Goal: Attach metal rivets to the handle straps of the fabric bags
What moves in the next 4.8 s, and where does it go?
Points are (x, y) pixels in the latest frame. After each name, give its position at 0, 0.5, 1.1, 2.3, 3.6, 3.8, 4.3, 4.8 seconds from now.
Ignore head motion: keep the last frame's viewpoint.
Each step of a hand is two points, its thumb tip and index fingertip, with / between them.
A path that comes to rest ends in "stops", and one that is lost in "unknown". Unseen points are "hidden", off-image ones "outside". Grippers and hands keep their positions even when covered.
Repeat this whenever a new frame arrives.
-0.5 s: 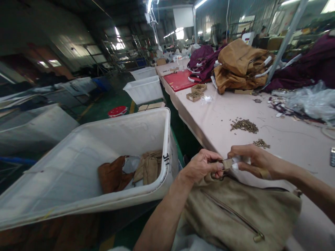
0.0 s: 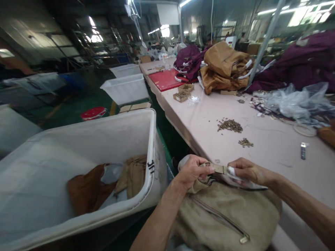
khaki fabric bag with white-wrapped handle: (228, 213) (223, 191) (212, 188) (216, 201) (221, 202) (219, 199) (216, 193) (215, 182)
left hand: (217, 169)/(212, 174) (216, 154)/(214, 163) (211, 155)/(208, 161) (209, 162)/(211, 163) (211, 167)/(213, 165) (207, 167)/(209, 164) (212, 168)/(209, 168) (208, 163)/(206, 165)
right hand: (230, 172)/(237, 182) (227, 148)/(228, 149) (221, 133)/(223, 134) (219, 162)/(212, 160) (220, 165)/(219, 162) (225, 166)/(222, 165) (229, 169)/(223, 166) (250, 142)/(248, 143)

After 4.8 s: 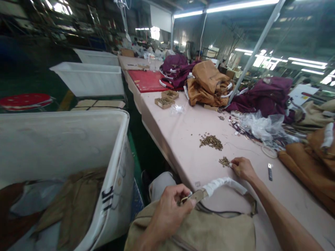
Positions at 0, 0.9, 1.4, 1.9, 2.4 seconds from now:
khaki fabric bag with white-wrapped handle: (204, 230) outside outside outside outside
left hand: (195, 199)/(192, 201) (195, 217)/(194, 210) (194, 216)/(193, 209) (195, 218)/(193, 213) (197, 222)/(196, 213)
right hand: (234, 165)/(232, 166) (221, 190)/(219, 188) (203, 211)/(198, 213) (201, 211)/(199, 214) (204, 214)/(202, 210)

